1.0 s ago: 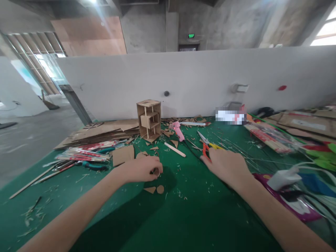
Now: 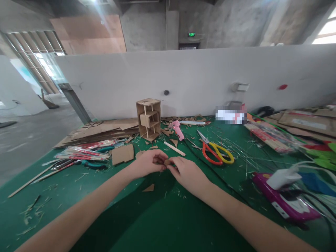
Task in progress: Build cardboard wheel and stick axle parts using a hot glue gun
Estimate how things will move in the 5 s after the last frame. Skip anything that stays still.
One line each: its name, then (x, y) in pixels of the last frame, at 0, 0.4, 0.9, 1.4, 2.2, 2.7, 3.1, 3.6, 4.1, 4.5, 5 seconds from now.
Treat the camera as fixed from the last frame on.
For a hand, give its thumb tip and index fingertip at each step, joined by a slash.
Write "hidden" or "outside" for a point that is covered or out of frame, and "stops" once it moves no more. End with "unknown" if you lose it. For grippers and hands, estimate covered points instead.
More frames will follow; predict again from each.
larger cardboard wheel disc: (162, 161) (166, 163) (165, 169) (164, 168) (161, 166) (143, 171) (156, 170) (166, 166) stops
thin wooden axle stick: hidden hidden hidden hidden hidden hidden (159, 168) (166, 164) (168, 162) stops
left hand: (167, 170)/(169, 162) (170, 162)/(168, 161) (165, 170)/(166, 169) (165, 166)/(167, 171) (162, 166)/(164, 168) (141, 172)/(143, 172) (153, 170)/(157, 169) (162, 169)/(165, 165) (164, 170)/(165, 164) stops
right hand: (170, 166)/(169, 164) (171, 166)/(168, 164) (169, 174)/(169, 169) (194, 146)/(196, 149) (192, 136)/(192, 136) unknown

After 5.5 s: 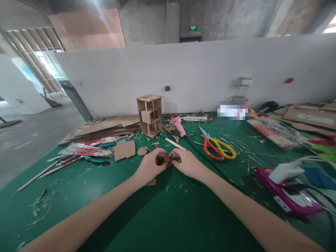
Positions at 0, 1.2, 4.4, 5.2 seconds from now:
right hand: (174, 162)/(170, 159) (169, 138)/(175, 150) (161, 144)/(167, 153) (181, 133)/(186, 145)

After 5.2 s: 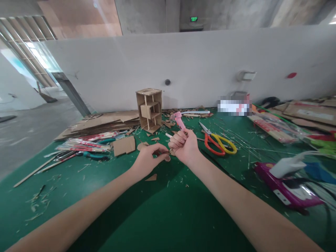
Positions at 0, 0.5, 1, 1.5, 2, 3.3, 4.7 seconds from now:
larger cardboard wheel disc: (173, 151) (174, 150) (170, 151) (173, 151) (174, 151) (174, 148) (175, 143)
left hand: (167, 155)/(169, 153) (169, 154)/(169, 148) (169, 153)/(166, 150) (169, 151)/(166, 150) (165, 151)/(166, 150) (165, 148)/(165, 149) (169, 149)/(174, 139)
right hand: (182, 128)/(187, 140) (183, 122)/(188, 138) (176, 128)/(183, 143) (176, 127)/(183, 143) (173, 141)/(173, 147) (174, 152)/(173, 147) (178, 146)/(174, 144)

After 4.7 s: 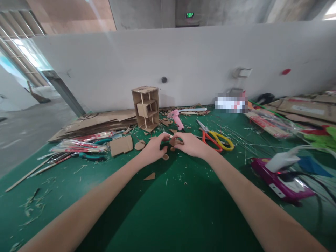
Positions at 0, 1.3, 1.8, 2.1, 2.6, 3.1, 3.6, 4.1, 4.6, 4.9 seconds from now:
larger cardboard wheel disc: (173, 141) (172, 131) (173, 130) (168, 133) (172, 147) (175, 148) stops
thin wooden axle stick: hidden (181, 139) (183, 139) (179, 130) (178, 137) (176, 144) hidden hidden hidden hidden
left hand: (167, 147)/(172, 137) (171, 136)/(171, 131) (172, 136)/(170, 134) (171, 138)/(170, 138) (173, 153)/(174, 147) (175, 156)/(172, 147) stops
right hand: (176, 144)/(172, 142) (175, 127)/(173, 130) (176, 126)/(175, 129) (171, 136)/(171, 134) (173, 140)/(173, 141) (176, 124)/(183, 135) (173, 127)/(179, 138) (173, 128)/(180, 138) (167, 130)/(172, 139) (168, 128)/(175, 138)

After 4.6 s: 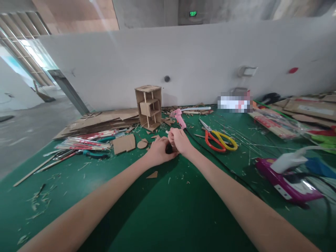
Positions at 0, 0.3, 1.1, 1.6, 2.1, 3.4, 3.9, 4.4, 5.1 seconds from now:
larger cardboard wheel disc: (176, 150) (176, 150) (169, 137) (171, 135) (173, 133) (171, 132) (171, 131) stops
thin wooden axle stick: hidden hidden (174, 136) (177, 133) (178, 132) (178, 131) (178, 130) (177, 128) (177, 126)
left hand: (176, 154)/(173, 147) (176, 155)/(173, 148) (165, 147)/(167, 143) (170, 139)/(169, 136) (170, 137)/(167, 135) (170, 137)/(169, 133) (169, 136)/(168, 133) (169, 134)/(167, 128) (170, 134)/(167, 130)
right hand: (169, 128)/(174, 138) (171, 127)/(177, 137) (186, 118)/(188, 127) (189, 119)/(190, 127) (190, 119)/(190, 127) (188, 120)/(187, 127) (187, 119)/(186, 127) (185, 117)/(185, 126) (189, 115)/(185, 125)

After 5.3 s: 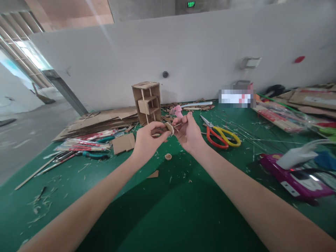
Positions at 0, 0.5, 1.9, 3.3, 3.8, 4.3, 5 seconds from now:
larger cardboard wheel disc: (170, 128) (167, 127) (166, 125) (163, 127) (165, 132) (167, 138) (170, 142)
thin wooden axle stick: (177, 125) (176, 124) (176, 123) (171, 128) hidden hidden hidden
left hand: (171, 133)/(168, 129) (168, 132)/(165, 126) (167, 130)/(162, 125) (165, 130)/(164, 127) (169, 133)/(167, 137) unknown
right hand: (190, 111)/(185, 122) (192, 113)/(185, 121) (187, 112)/(180, 120) (180, 115)/(173, 125) (163, 133)/(165, 127) (165, 136)/(169, 134) (167, 141)/(169, 142)

